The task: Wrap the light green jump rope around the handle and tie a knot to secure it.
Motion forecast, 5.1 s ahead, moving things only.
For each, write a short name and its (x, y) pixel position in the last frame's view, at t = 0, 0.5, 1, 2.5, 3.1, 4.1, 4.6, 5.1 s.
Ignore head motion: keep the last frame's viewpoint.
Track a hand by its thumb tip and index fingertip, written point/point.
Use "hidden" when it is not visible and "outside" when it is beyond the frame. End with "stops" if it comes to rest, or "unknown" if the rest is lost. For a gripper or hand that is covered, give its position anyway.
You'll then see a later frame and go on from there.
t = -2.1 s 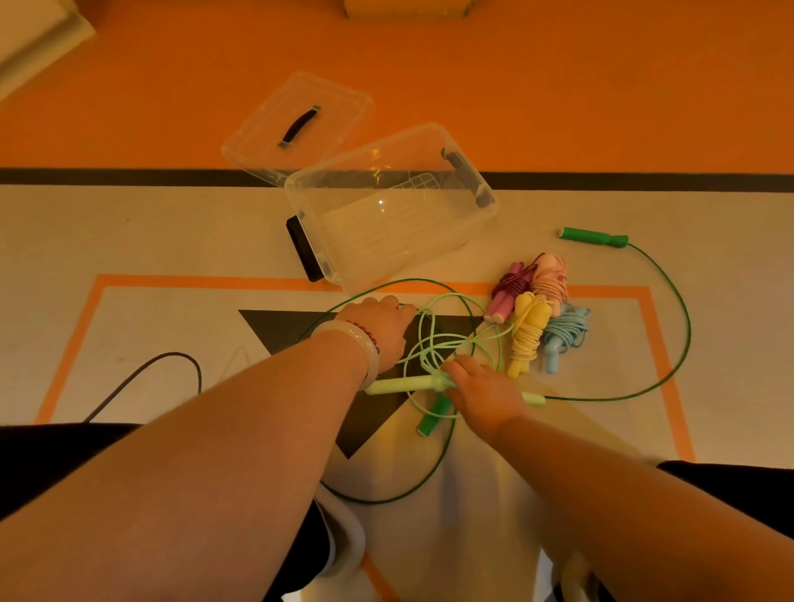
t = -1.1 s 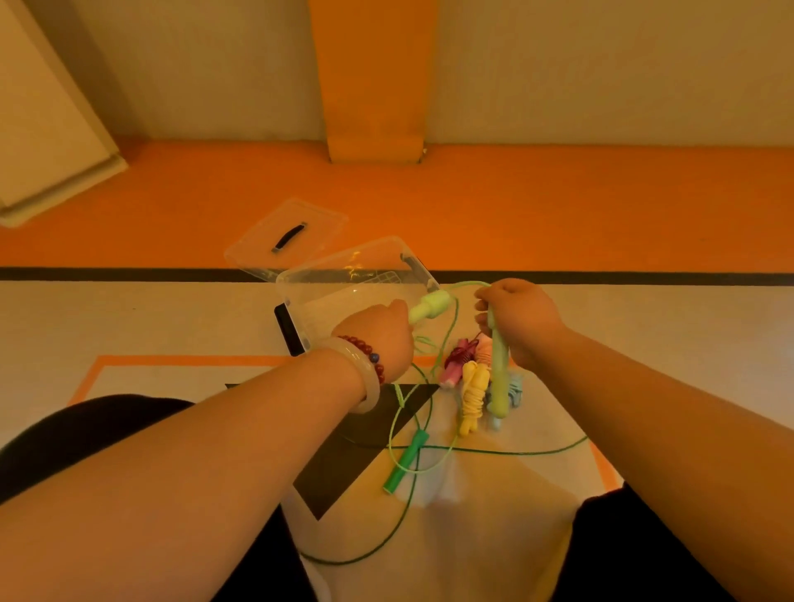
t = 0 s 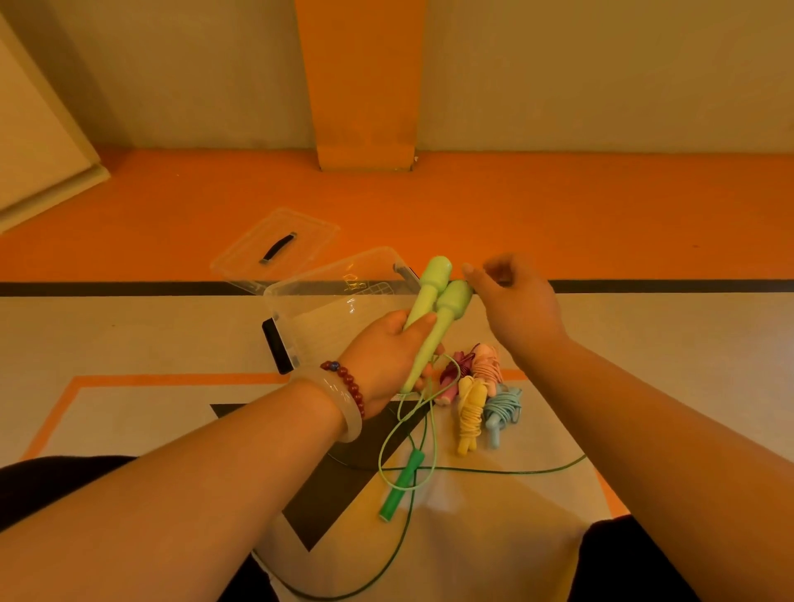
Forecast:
light green jump rope: (429, 318) (434, 314) (422, 318) (356, 260) (347, 249) (384, 266) (403, 273) (413, 280)
left hand: (433, 314)/(442, 326) (431, 314)/(446, 326) (446, 322)/(462, 324) (365, 232)/(387, 241) (371, 225)/(374, 216) (409, 246)/(416, 251) (433, 261)/(441, 271) (441, 275)/(451, 288)
right hand: (467, 259)/(479, 263) (468, 249)/(470, 283) (479, 232)/(449, 251) (389, 333)/(375, 351) (383, 318)/(385, 340) (413, 277)/(408, 284) (440, 260)/(441, 267) (437, 249)/(424, 242)

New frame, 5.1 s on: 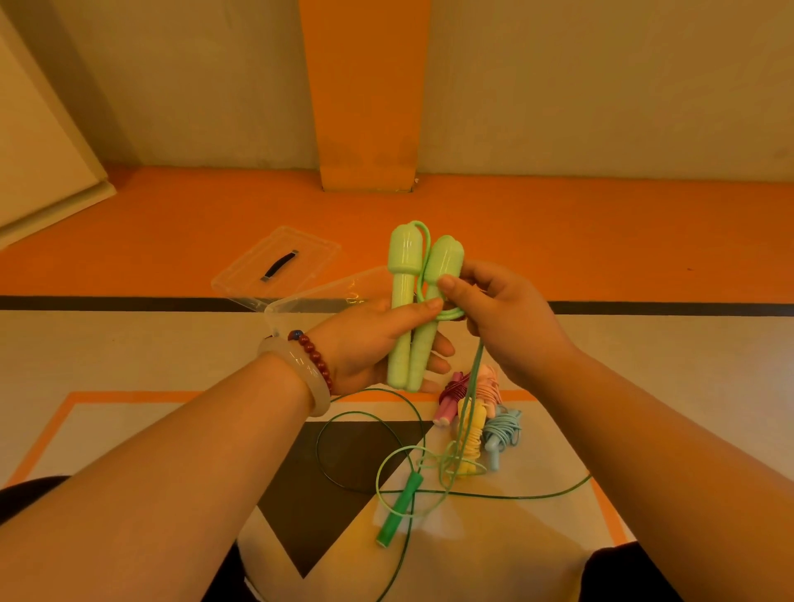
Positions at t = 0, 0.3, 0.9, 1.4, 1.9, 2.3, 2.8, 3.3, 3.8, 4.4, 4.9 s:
light green jump rope: (417, 304) (410, 299) (407, 312) (441, 365) (429, 374) (390, 300) (404, 293) (412, 289) (407, 289) (410, 291) (418, 282)
left hand: (444, 300)/(453, 312) (435, 294)/(443, 311) (431, 322)/(449, 362) (447, 396)/(444, 413) (435, 398)/(413, 414) (419, 303)/(421, 330) (406, 254)/(426, 303) (412, 262)/(443, 298) (421, 271)/(441, 287) (458, 299)/(445, 308) (452, 274)/(442, 311)
right hand: (440, 274)/(428, 267) (442, 302)/(438, 314) (480, 298)/(498, 335) (477, 294)/(515, 330) (436, 282)/(473, 316) (429, 298)/(435, 319) (444, 292)/(454, 296) (443, 287)/(441, 294) (440, 282)/(437, 291) (438, 286)/(429, 289) (447, 285)/(423, 271)

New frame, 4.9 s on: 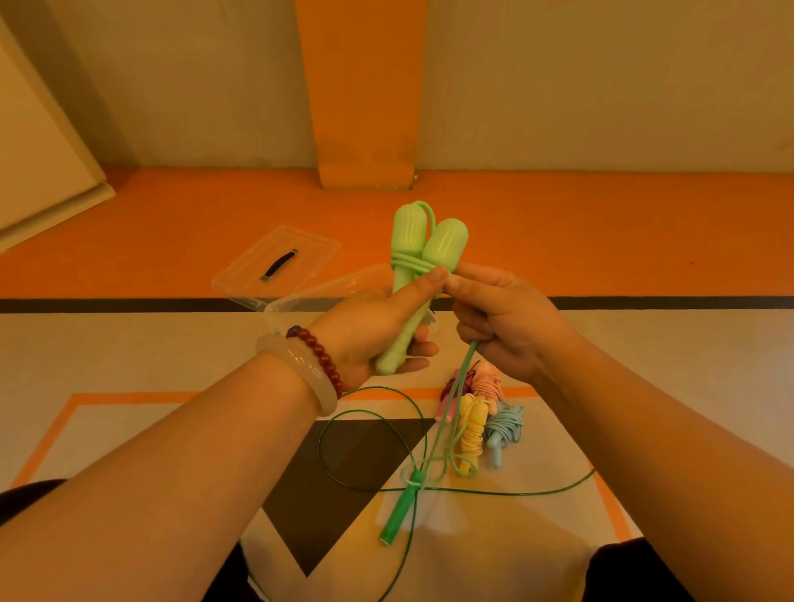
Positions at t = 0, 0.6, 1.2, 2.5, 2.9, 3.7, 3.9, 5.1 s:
light green jump rope: (416, 279) (414, 265) (424, 263) (416, 272) (421, 278) (430, 284) (429, 287) (431, 273)
left hand: (450, 270)/(440, 308) (425, 287)/(365, 203) (443, 266)/(427, 229) (410, 237)/(429, 269) (418, 242)/(446, 275) (459, 300)/(461, 284) (460, 306)/(466, 282) (445, 276)/(467, 276)
right hand: (445, 282)/(421, 268) (440, 276)/(428, 266) (452, 264)/(449, 268) (437, 272)/(433, 290) (448, 267)/(447, 290) (458, 260)/(435, 262) (457, 266)/(434, 263) (466, 262)/(444, 246)

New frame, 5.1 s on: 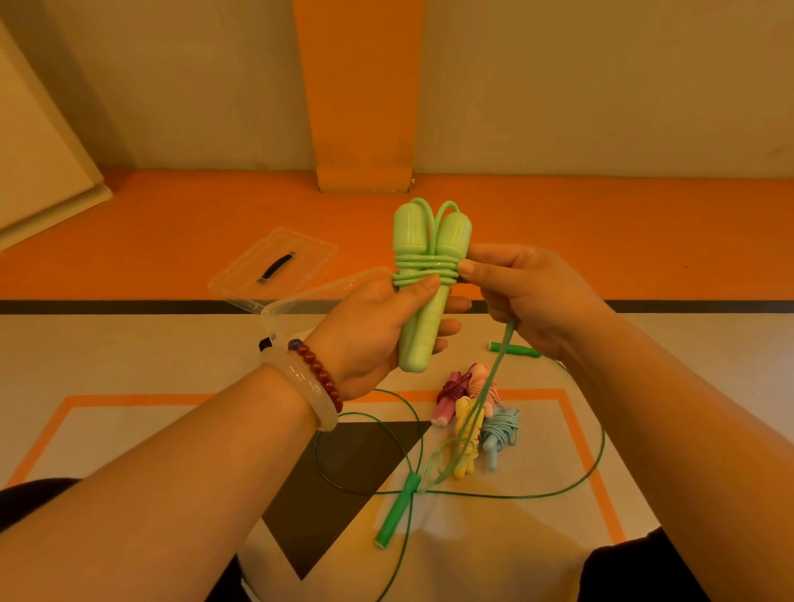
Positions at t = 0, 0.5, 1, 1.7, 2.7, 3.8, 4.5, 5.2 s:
light green jump rope: (426, 276) (420, 271) (424, 264) (422, 254) (416, 261) (420, 267) (406, 268) (431, 291)
left hand: (439, 279)/(461, 278) (430, 257)/(443, 274) (411, 258)/(438, 273) (409, 235)/(432, 274) (432, 244)/(415, 292) (437, 246)/(445, 260) (409, 238)/(426, 275) (438, 252)/(479, 302)
right hand: (460, 264)/(439, 249) (454, 267)/(433, 251) (461, 262)/(439, 245) (458, 258)/(445, 233) (449, 265)/(437, 234) (440, 278)/(435, 246) (429, 274)/(410, 271) (450, 274)/(434, 255)

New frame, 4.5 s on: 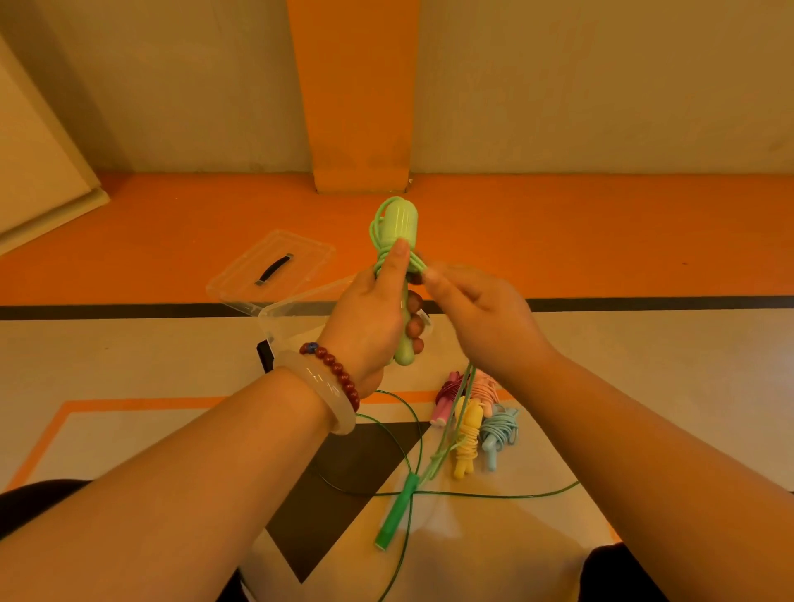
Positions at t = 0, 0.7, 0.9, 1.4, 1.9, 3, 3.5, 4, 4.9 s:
light green jump rope: (398, 269) (424, 292) (424, 289) (418, 283) (422, 285) (412, 275) (402, 277) (410, 286) (411, 275)
left hand: (401, 239)/(420, 275) (429, 253)/(473, 302) (425, 256)/(451, 298) (406, 256)/(423, 289) (417, 263)/(430, 279) (393, 235)/(391, 259) (415, 258)/(408, 273) (434, 260)/(437, 271) (401, 243)/(420, 257)
right hand: (422, 275)/(402, 272) (442, 275)/(427, 256) (433, 271)/(432, 254) (421, 265)/(427, 239) (432, 265)/(423, 243) (428, 276)/(409, 259) (410, 289)/(391, 280) (428, 276)/(446, 286) (435, 269)/(418, 262)

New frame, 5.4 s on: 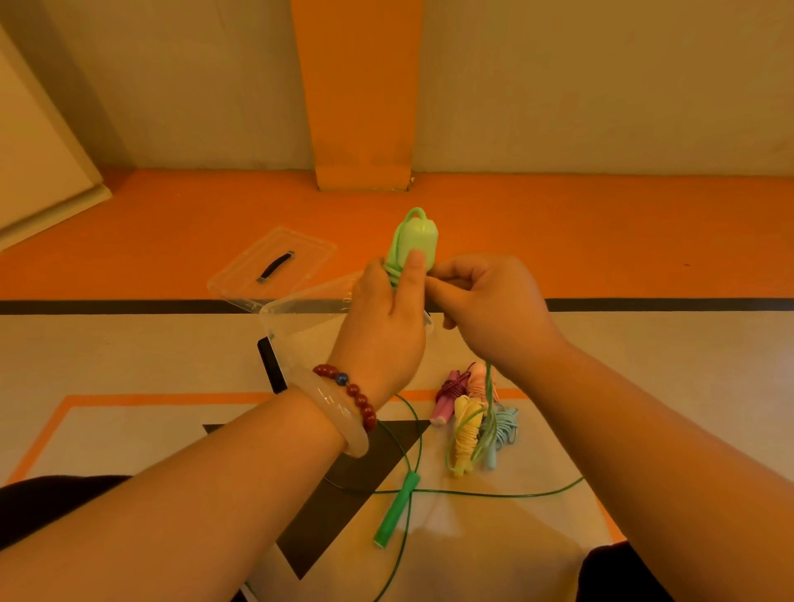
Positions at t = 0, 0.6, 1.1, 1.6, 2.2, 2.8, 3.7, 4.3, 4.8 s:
light green jump rope: (407, 268) (411, 270) (411, 270) (428, 273) (415, 277) (408, 281) (410, 269) (411, 267) (414, 260)
left hand: (413, 249)/(418, 274) (425, 235)/(430, 269) (391, 221)/(436, 246) (431, 290)/(440, 252) (424, 248)/(433, 244) (422, 261)/(426, 250) (403, 242)/(423, 246) (394, 199)/(395, 240) (445, 258)/(421, 250)
right hand: (411, 273)/(410, 285) (432, 267)/(442, 275) (440, 269)/(432, 266) (455, 271)/(452, 266) (438, 282)/(441, 276) (416, 310)/(428, 276) (447, 274)/(452, 292) (423, 276)/(405, 256) (424, 271)/(402, 263)

